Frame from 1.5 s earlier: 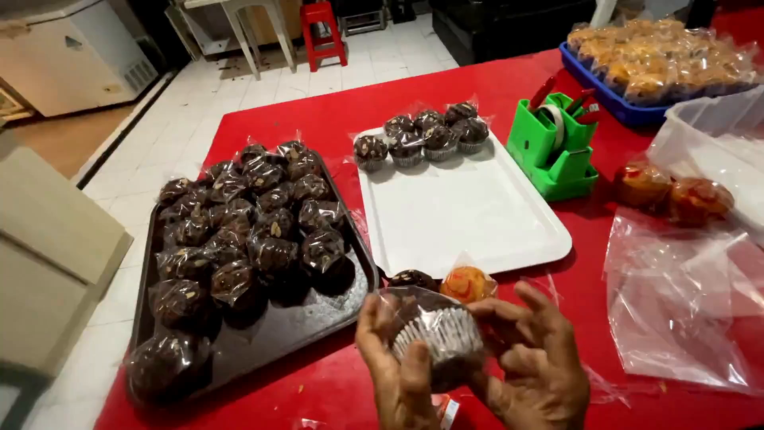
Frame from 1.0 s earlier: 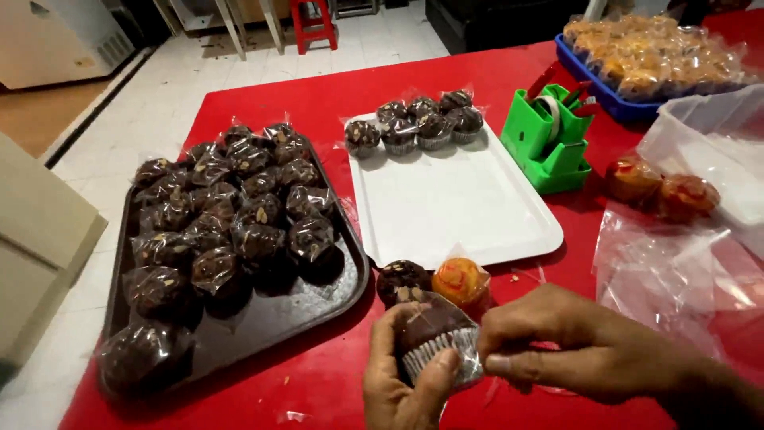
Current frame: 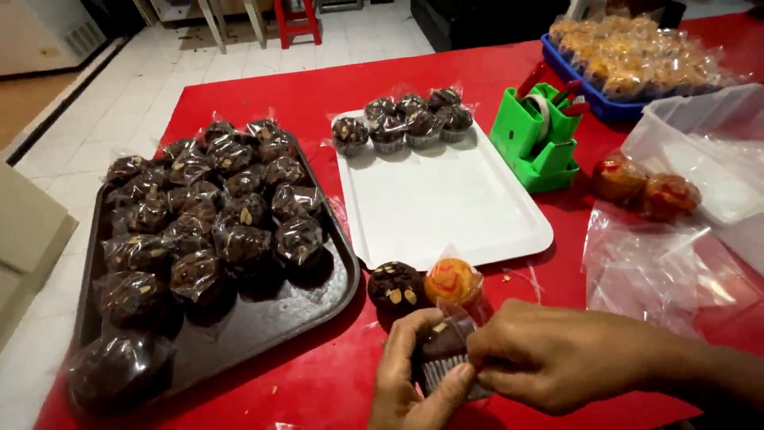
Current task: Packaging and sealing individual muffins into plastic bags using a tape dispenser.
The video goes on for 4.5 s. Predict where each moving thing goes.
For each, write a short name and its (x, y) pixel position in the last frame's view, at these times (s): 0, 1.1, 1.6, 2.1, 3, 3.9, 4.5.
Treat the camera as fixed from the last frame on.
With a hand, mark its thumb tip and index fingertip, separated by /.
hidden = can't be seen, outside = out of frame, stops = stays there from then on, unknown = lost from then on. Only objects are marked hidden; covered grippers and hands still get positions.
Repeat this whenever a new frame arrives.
wrapped chocolate muffin: (446, 356) (435, 341) (410, 340) (404, 338) (410, 338) (403, 334) (401, 323)
left hand: (468, 366)/(445, 316) (451, 354)/(420, 310) (431, 351)/(392, 304) (424, 348)/(381, 303) (411, 351)/(389, 299) (394, 339)/(376, 304) (400, 339)/(385, 296)
right hand: (480, 384)/(500, 385) (471, 346)/(477, 324) (456, 343)/(460, 335) (454, 332)/(463, 332) (442, 328)/(443, 311) (460, 358)/(445, 300) (427, 383)/(426, 333)

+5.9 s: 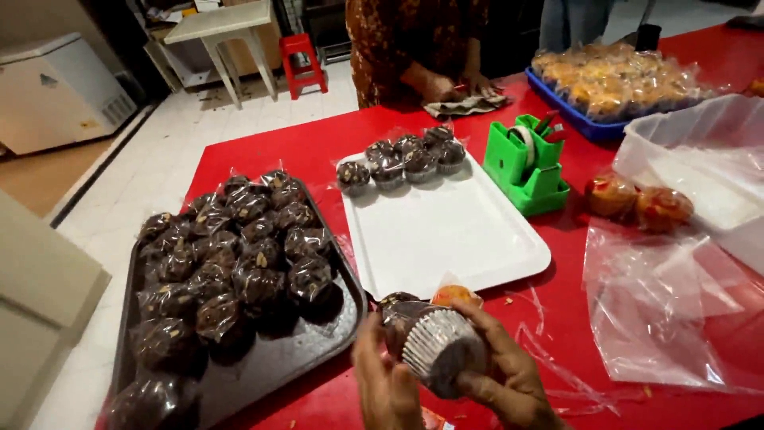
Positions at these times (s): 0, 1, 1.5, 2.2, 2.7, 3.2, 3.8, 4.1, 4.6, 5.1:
wrapped chocolate muffin: (434, 346) (464, 339) (499, 345) (487, 349) (493, 359) (504, 345) (488, 290) (515, 226) (528, 204) hidden
left hand: (399, 367)/(369, 316) (433, 365)/(403, 310) (495, 368)/(485, 359) (482, 365)/(479, 356) (485, 348)/(469, 309) (512, 382)/(518, 381) (507, 314)/(487, 253) (516, 248)/(515, 182) (529, 221)/(533, 158) (528, 226)/(550, 174)
right hand: (461, 381)/(456, 305) (463, 383)/(470, 294) (470, 392)/(470, 290) (472, 391)/(467, 306) (503, 405)/(491, 312) (498, 391)/(497, 308) (578, 178)/(565, 178) (555, 172)/(550, 178) (576, 210)/(545, 178) (546, 196)/(548, 193)

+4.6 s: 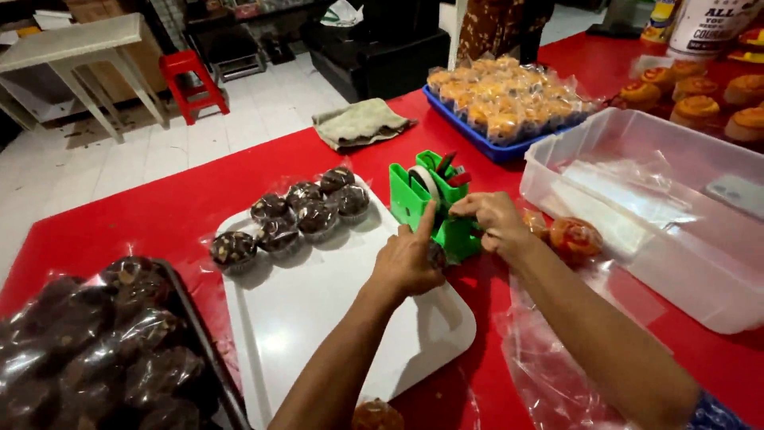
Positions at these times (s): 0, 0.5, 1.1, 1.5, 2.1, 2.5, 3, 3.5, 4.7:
wrapped chocolate muffin: (434, 256) hidden hidden hidden (427, 323) (406, 382) outside outside outside
left hand: (439, 277)/(432, 201) (440, 281)/(453, 215) (446, 275)/(455, 212) (450, 282)/(454, 214) (442, 325)/(423, 280) (416, 372)/(401, 329) outside/(354, 380) outside/(297, 416) outside/(257, 420)
right hand: (487, 247)/(452, 210) (456, 230)/(457, 226) (450, 232)/(451, 229) (459, 253)/(463, 251) (475, 342)/(486, 361) (438, 404)/(471, 416) outside outside outside

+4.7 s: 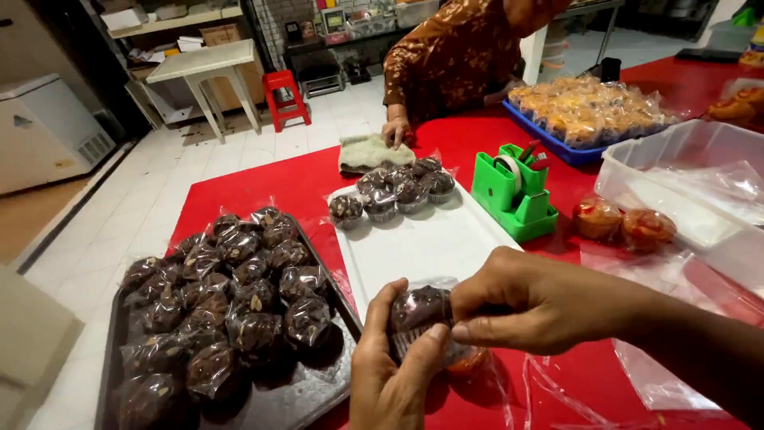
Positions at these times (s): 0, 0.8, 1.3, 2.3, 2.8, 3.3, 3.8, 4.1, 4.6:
wrapped chocolate muffin: (423, 322) (433, 318) (450, 320) (449, 315) (296, 416) outside outside stops
left hand: (437, 329)/(413, 283) (445, 318)/(429, 284) (472, 331)/(453, 285) (473, 335)/(436, 277) (329, 427)/(286, 399) outside/(173, 429) outside/(127, 426) (288, 412)/(244, 377) (364, 371)/(347, 343)
right hand: (453, 335)/(486, 347) (457, 332)/(493, 340) (483, 338)/(500, 340) (485, 327)/(516, 323) (367, 335)/(371, 321) (320, 338)/(280, 298) (292, 319)/(257, 290) (406, 205)/(407, 170) (402, 207)/(410, 182)

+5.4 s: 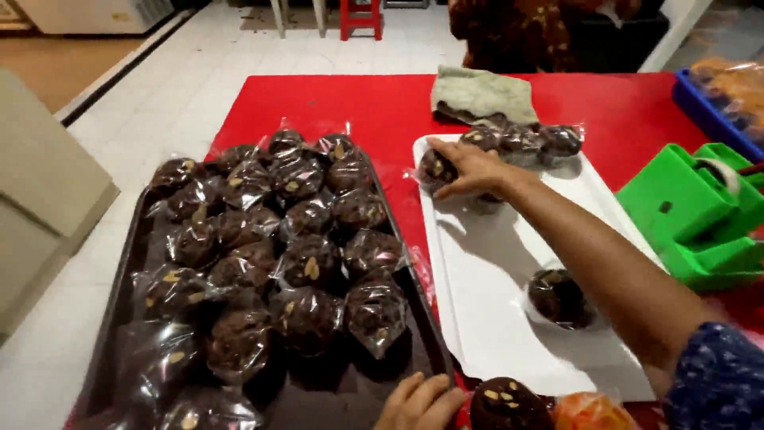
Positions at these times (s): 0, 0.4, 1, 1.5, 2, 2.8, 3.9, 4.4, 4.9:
wrapped chocolate almond muffin: (437, 167) (473, 246) (643, 411) outside hidden hidden hidden outside outside
wrapped chocolate muffin: (485, 191) (507, 216) (551, 263) stops
wrapped chocolate muffin: (613, 245) (630, 292) stops
left hand: (472, 420)/(469, 391) (472, 426)/(472, 427) outside/(527, 361) outside outside (688, 259)/(732, 206) outside outside outside
right hand: (437, 198)/(426, 139) (483, 277)/(452, 229) outside/(562, 321) outside outside outside/(741, 223) (756, 274)/(752, 286) outside outside

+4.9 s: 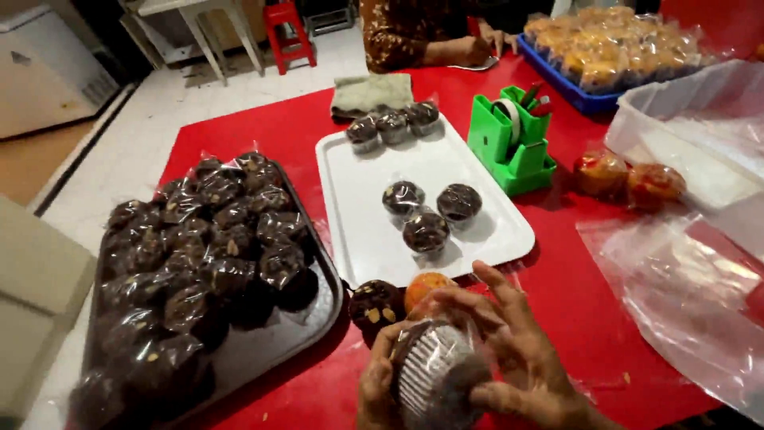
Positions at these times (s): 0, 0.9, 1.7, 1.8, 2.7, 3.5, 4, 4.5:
wrapped chocolate almond muffin: (439, 373) (423, 373) (421, 375) (419, 376) (431, 379) (378, 381) (381, 390) (388, 390)
left hand: (381, 365)/(423, 328) (438, 417)/(431, 374) (416, 370)/(411, 322) (415, 370)/(412, 325) (444, 390)/(426, 334) (410, 368)/(378, 362) (410, 399)/(345, 344) (399, 408)/(355, 343)
right hand: (478, 395)/(478, 266) (436, 422)/(496, 301) (505, 361)/(485, 375) (473, 401)/(499, 419) (465, 398)/(488, 400) (463, 330)/(460, 352) (427, 384)/(435, 385) (432, 374)/(463, 348)

